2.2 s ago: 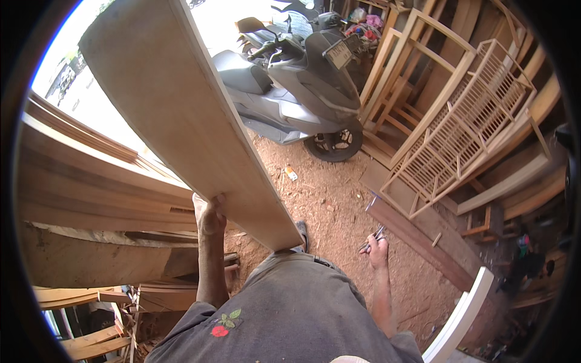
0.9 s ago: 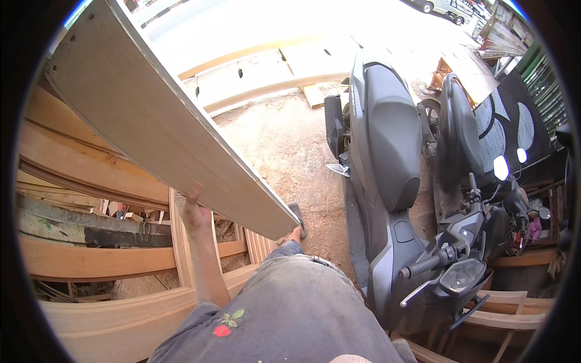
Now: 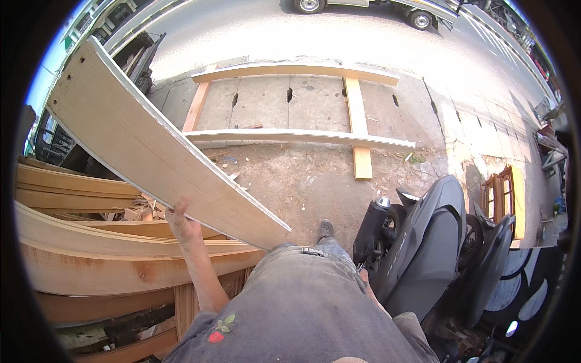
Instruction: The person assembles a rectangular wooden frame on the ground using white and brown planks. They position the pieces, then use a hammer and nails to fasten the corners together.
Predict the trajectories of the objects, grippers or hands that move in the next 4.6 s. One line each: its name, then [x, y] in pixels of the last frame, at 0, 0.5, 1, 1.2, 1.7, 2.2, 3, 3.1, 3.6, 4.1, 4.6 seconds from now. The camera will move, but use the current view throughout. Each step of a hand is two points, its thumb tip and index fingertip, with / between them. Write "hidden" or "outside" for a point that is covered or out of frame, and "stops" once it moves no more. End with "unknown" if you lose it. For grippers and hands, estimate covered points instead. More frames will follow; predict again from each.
short wide board with white edges: [154, 154] [151, 127] [164, 92] [159, 88] [171, 65] [182, 68] [195, 80] [197, 84] [196, 100] [191, 99] [209, 111]
bunch of nails: hidden [378, 171] [340, 107] [327, 88] [299, 52] [285, 51] [239, 54] [238, 58] [246, 75] hidden hidden
left hand: [183, 201]/[174, 186] [162, 141]/[157, 141] [177, 94]/[172, 102] [175, 88]/[169, 96] [171, 61]/[165, 72] [172, 65]/[170, 75] [180, 80]/[181, 88] [182, 85]/[182, 92] [183, 101]/[182, 107] [189, 100]/[187, 107] [207, 122]/[208, 128]
right hand: [357, 271]/[357, 272] [374, 172]/[374, 175] [344, 129]/[346, 131] [334, 108]/[335, 110] [298, 54]/[299, 55] [283, 53]/[284, 53] [237, 55]/[239, 55] [236, 59]/[238, 59] [240, 75]/[243, 75] [212, 82]/[209, 84] [210, 93]/[210, 93]

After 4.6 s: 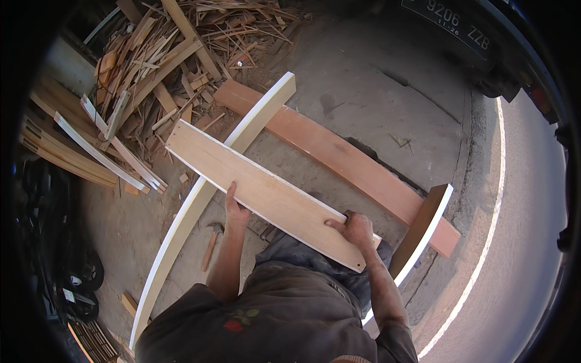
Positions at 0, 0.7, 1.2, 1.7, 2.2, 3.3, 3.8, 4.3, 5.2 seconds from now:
short wide board with white edges: [271, 197] [265, 195] [276, 195] [296, 176] [319, 184] [365, 196] [363, 197] [349, 198] [339, 207]
long plank with white edge: [186, 218] [186, 218] [186, 218] [186, 218] [186, 218] [202, 189] [214, 175] [205, 192] [203, 195]
left hand: [234, 182]/[240, 176] [232, 181]/[249, 177] [247, 185]/[273, 173] [265, 180]/[300, 169] [266, 175]/[297, 163] [255, 137]/[236, 124] [243, 148]/[229, 141] [224, 169]/[213, 158] [225, 175]/[214, 168]
right hand: [326, 223]/[346, 221] [332, 233]/[355, 226] [357, 260]/[368, 255] [356, 252]/[344, 252] [373, 250]/[384, 239] [382, 245]/[395, 245] [377, 249]/[393, 251] [375, 258]/[390, 253] [383, 258]/[390, 248]

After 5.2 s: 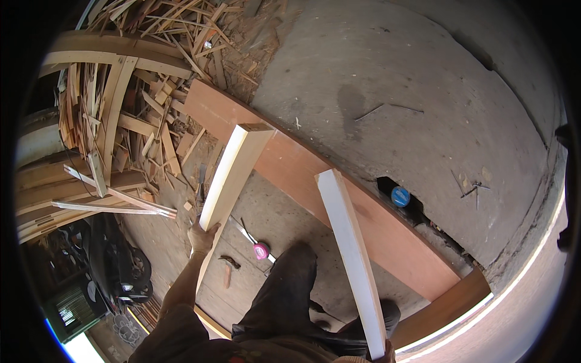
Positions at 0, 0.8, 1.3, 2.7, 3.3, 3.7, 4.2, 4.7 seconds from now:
short wide board with white edges: [356, 263] [371, 253] [375, 252] [360, 210] [324, 179] [342, 189] [352, 197] [387, 242]
long plank with white edge: [216, 209] [236, 227] [230, 228] [211, 213] [209, 222] [203, 231] [198, 243] [227, 321]
left hand: [218, 224]/[206, 215] [245, 242]/[230, 220] [245, 231]/[227, 209] [207, 229]/[207, 212] [211, 233]/[208, 216] [212, 232]/[208, 215] [214, 228]/[211, 211] [284, 223]/[263, 189]
right hand: [372, 349]/[386, 339] [374, 347]/[394, 338] [374, 346]/[395, 336] [385, 333]/[403, 320] [390, 259]/[407, 240] [399, 246]/[411, 230] [398, 249]/[412, 231] [404, 310]/[432, 312]

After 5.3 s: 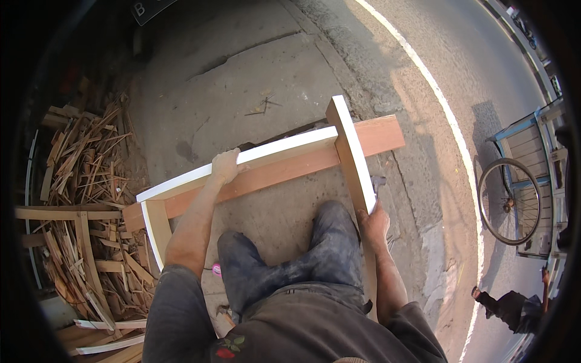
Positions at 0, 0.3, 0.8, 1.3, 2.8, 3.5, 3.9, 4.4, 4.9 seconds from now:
long plank with white edge: [366, 204] [378, 234] [361, 236] [369, 275] [369, 279] [361, 275] [356, 277] [357, 243] [354, 239]
left hand: [248, 167]/[236, 156] [248, 166]/[236, 154] [249, 165]/[236, 154] [246, 164]/[235, 153] [270, 160]/[258, 142] [333, 149]/[314, 125] [331, 150]/[312, 125] [324, 152]/[307, 125] [322, 154]/[314, 128]
right hand: [362, 212]/[376, 205] [373, 241]/[386, 237] [356, 246]/[370, 242] [369, 310]/[388, 299] [369, 331]/[381, 326] [370, 341]/[375, 338] [367, 338]/[374, 333] [333, 188]/[348, 167] [321, 165]/[335, 139]

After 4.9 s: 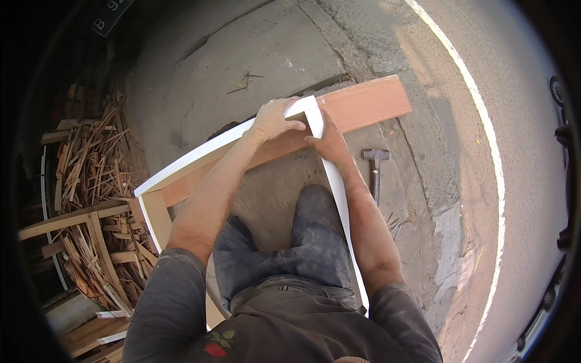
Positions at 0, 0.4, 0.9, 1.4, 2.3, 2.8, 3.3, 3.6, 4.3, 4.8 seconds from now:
short wide board with white edges: [222, 145] [221, 146] [218, 148] [212, 151] [223, 143] [210, 153] [204, 155] [196, 158] [202, 157] [205, 155]
long plank with white edge: [159, 227] [159, 227] [159, 227] [159, 227] [159, 227] [159, 227] [159, 227] [155, 292] [159, 254] [162, 250]
long plank with white edge: [347, 227] [328, 226] [312, 233] [322, 246] [355, 251] [350, 211] [347, 200] [231, 257] stops
left hand: [305, 127]/[296, 98] [301, 120]/[299, 100] [296, 117]/[301, 101] [244, 140]/[230, 121] [230, 149]/[212, 122] [208, 158]/[193, 148] [212, 159]/[196, 148] [164, 189]/[145, 193] [156, 208]/[148, 205] [155, 199]/[145, 193]
right hand: [307, 140]/[323, 109] [314, 139]/[324, 108] [317, 136]/[322, 115] [319, 135]/[324, 114] [347, 247]/[366, 238] [364, 240]/[385, 235] [374, 236]/[395, 225] [264, 170]/[268, 141] [221, 155]/[219, 140] [222, 156]/[219, 141]

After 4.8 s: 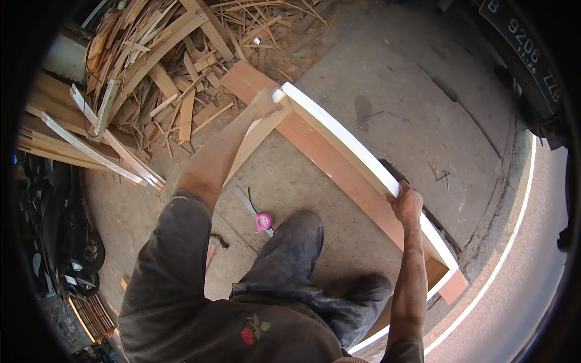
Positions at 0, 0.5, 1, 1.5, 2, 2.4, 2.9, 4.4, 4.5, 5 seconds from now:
short wide board with white edges: [372, 168] [371, 164] [374, 166] [378, 167] [386, 167] stops
long plank with white edge: [234, 163] [245, 150] [245, 149] [241, 157] [224, 224] stops
single nail: hidden hidden hidden hidden hidden hidden hidden [355, 318] [352, 316] [254, 246]
left hand: [282, 108]/[279, 88] [282, 107]/[281, 96] [283, 106]/[280, 93] [285, 109]/[273, 80] [285, 254]/[277, 232] [298, 271]/[290, 234] [294, 262]/[288, 228] [348, 318]/[358, 311] [347, 316]/[355, 310] [257, 251]/[258, 248]
right hand: [386, 199]/[398, 187] [387, 198]/[400, 189] [385, 197]/[400, 192] [388, 198]/[402, 187] [366, 265]/[388, 250] [376, 322]/[398, 327] [367, 321]/[379, 325] [356, 326]/[358, 324] [352, 324]/[355, 322] [380, 304]/[387, 299]

